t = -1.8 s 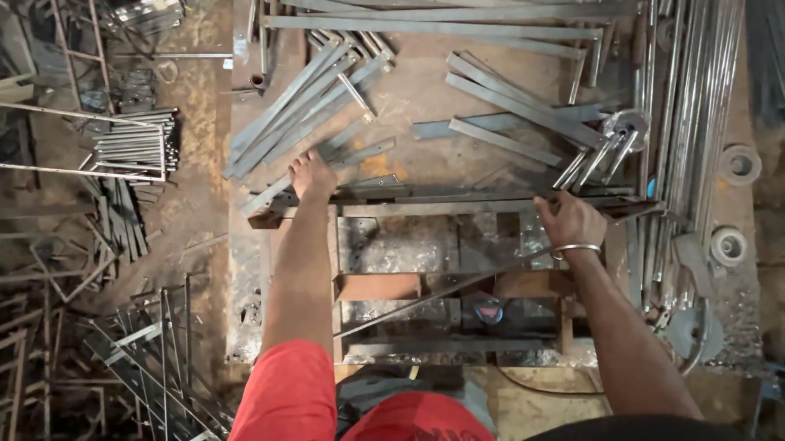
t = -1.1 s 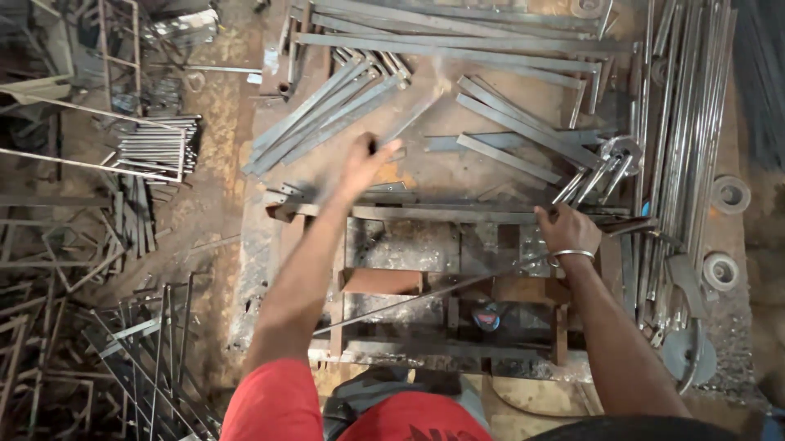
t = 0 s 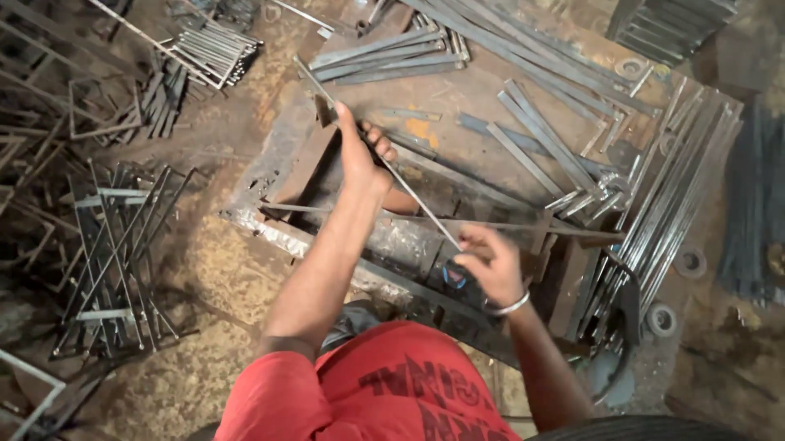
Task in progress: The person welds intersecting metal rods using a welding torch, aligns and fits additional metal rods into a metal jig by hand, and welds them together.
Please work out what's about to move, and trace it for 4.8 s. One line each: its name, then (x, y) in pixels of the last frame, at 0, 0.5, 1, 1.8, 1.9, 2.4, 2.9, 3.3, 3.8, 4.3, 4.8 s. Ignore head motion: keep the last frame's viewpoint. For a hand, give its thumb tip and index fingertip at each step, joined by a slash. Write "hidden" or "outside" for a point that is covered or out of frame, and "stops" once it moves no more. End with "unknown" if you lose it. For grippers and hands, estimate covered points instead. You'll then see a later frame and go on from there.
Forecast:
short flat metal bar with welded pin: (380, 157) (421, 194) (398, 166) (389, 162) stops
left hand: (337, 108)/(364, 132) (395, 147)/(409, 166) (381, 129)/(385, 151) (380, 140)/(384, 144) (380, 139)/(384, 145) (379, 142)/(384, 155) (369, 141)/(356, 133) (429, 209)/(422, 191) stops
right hand: (467, 250)/(473, 232) (476, 272)/(486, 271) (462, 238)/(465, 233) (452, 224)/(454, 220) (452, 223)/(454, 218) (451, 223)/(456, 221) (450, 221)/(454, 223) (448, 220)/(451, 223) (451, 226)/(451, 221) (450, 226)/(451, 221) (442, 220)/(449, 223)

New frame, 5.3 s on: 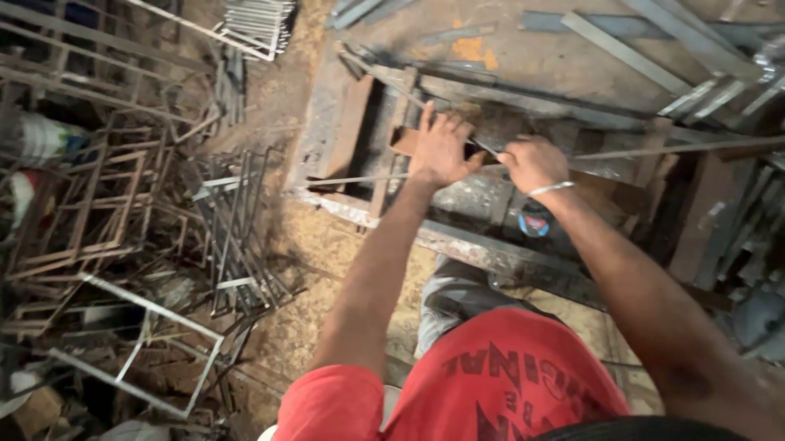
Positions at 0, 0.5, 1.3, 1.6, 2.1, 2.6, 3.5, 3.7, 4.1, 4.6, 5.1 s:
left hand: (482, 158)/(467, 126) (483, 155)/(467, 126) (481, 153)/(468, 127) (474, 144)/(469, 130) (472, 141)/(469, 129) (473, 142)/(468, 131) (472, 140)/(469, 129) (473, 141)/(467, 128) (475, 147)/(464, 125) (473, 144)/(465, 126) (470, 141)/(463, 127)
right hand: (499, 155)/(509, 157) (518, 172)/(516, 158) (510, 181)/(510, 160) (508, 193)/(516, 154) (503, 193)/(510, 161) (504, 191)/(509, 160) (506, 190)/(510, 162) (505, 189)/(510, 162) (505, 184)/(510, 156) (502, 196)/(512, 165) outside

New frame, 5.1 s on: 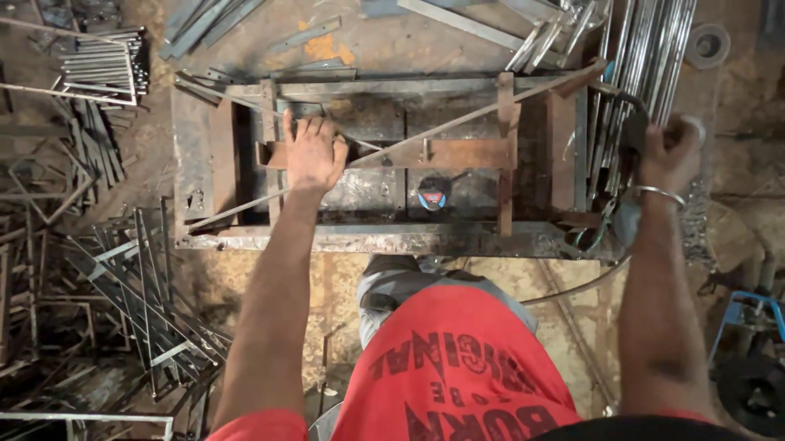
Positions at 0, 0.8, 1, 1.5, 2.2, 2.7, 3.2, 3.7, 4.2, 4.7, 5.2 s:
short flat metal bar with welded pin: (280, 115) (291, 115) (295, 113) (309, 115) stops
welding torch: (638, 141) (682, 193) (621, 213) (480, 203) (458, 205) (449, 207) (453, 204) (473, 198) (454, 213) (448, 211) (444, 213)
right hand: (646, 135)/(672, 122) (689, 187)/(673, 190) (637, 210)/(605, 206) (488, 212)/(492, 226) (463, 209)/(471, 226) (451, 211)/(455, 224) (457, 210)/(462, 226) (476, 205)/(479, 214) (459, 221)/(466, 232) (454, 220)/(459, 232) (448, 221)/(456, 235)

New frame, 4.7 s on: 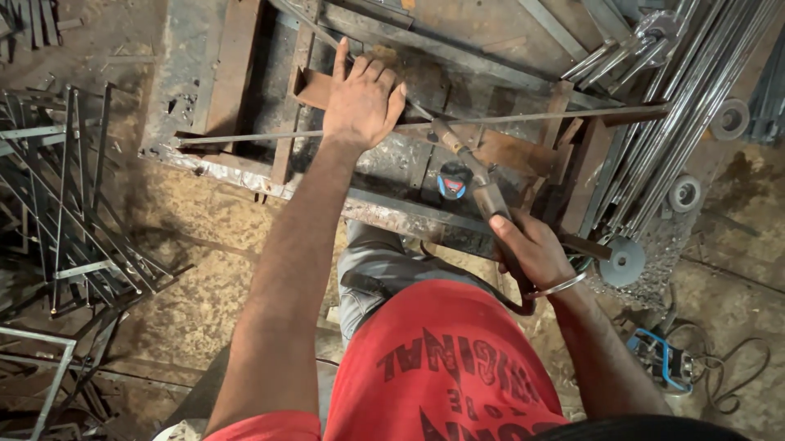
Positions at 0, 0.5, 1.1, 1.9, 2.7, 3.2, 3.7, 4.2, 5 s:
short flat metal bar with welded pin: (346, 53) (345, 54) (345, 52) (329, 44) (310, 42) (310, 42) (314, 56) (308, 82) (311, 80)
welding torch: (493, 208) (491, 209) (516, 205) (636, 256) (690, 180) (670, 208) (708, 13) (524, 129) (518, 137)
left hand: (402, 88)/(389, 77) (398, 86)/(389, 70) (400, 88)/(386, 82) (402, 94)/(397, 78) (385, 101)/(373, 80) (424, 211)/(408, 191) (401, 95)/(384, 75) (398, 85)/(377, 71) (396, 90)/(375, 75)
right hand: (498, 220)/(493, 232) (494, 219)/(492, 235) (518, 215)/(508, 223) (648, 270)/(622, 269) (693, 188)/(684, 203) (677, 188)/(668, 200) (685, 125)/(680, 160) (547, 107)/(547, 129) (539, 108)/(542, 130)

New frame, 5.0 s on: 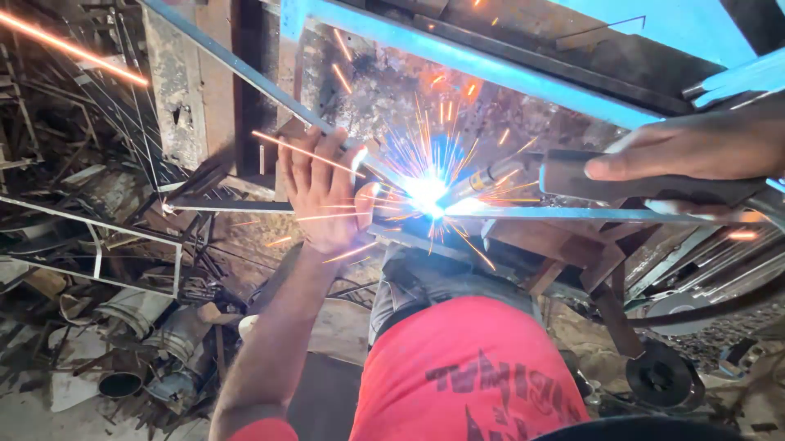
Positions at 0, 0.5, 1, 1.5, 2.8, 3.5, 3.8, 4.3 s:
short flat metal bar with welded pin: (298, 108) (301, 104) (311, 109) (346, 125) (310, 115) stops
welding torch: (577, 174) (580, 165) (630, 148) hidden outside outside stops
left hand: (375, 180)/(357, 143) (375, 180)/(357, 143) (375, 184)/(360, 146) (374, 178)/(358, 148) (484, 309)/(477, 289) (412, 231)/(407, 213) (412, 210)/(406, 188) (406, 215)/(396, 196)
right hand: (604, 170)/(617, 168) (592, 170)/(642, 202) (651, 170)/(700, 209) unknown

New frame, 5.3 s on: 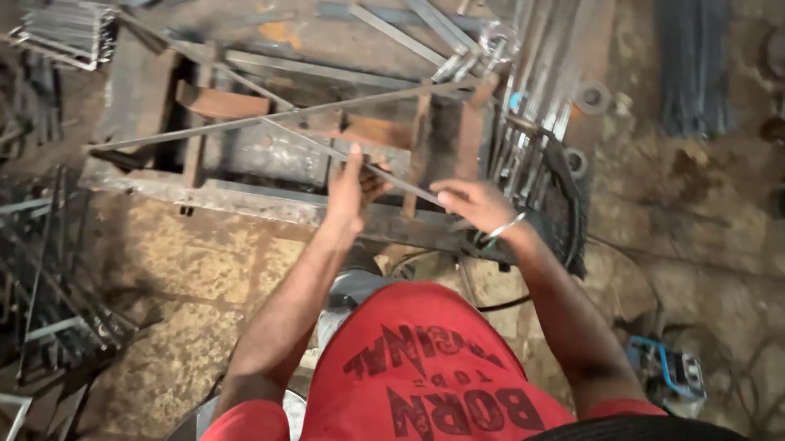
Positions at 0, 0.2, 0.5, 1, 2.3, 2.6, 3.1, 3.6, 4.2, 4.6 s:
short flat metal bar with welded pin: (351, 159) (363, 159) (378, 157) (395, 168) (393, 165) (385, 167) (384, 167) (398, 168) (391, 163) (394, 163)
left hand: (354, 151)/(369, 159) (351, 143)/(369, 153) (365, 142)/(383, 151) (378, 150)/(395, 158) (338, 131)/(349, 143) (336, 134)/(345, 143) (337, 132)/(347, 144) (350, 136)/(362, 148) (356, 141)/(370, 151) (361, 144)/(375, 150)
right hand: (444, 198)/(441, 186) (476, 199)/(474, 186) (478, 209)/(481, 195) (475, 208)/(475, 198) (474, 208)/(476, 202) (478, 216)/(480, 199) (459, 217)/(470, 205) (475, 219)/(481, 207) (321, 113)/(329, 104) (324, 124)/(331, 120)

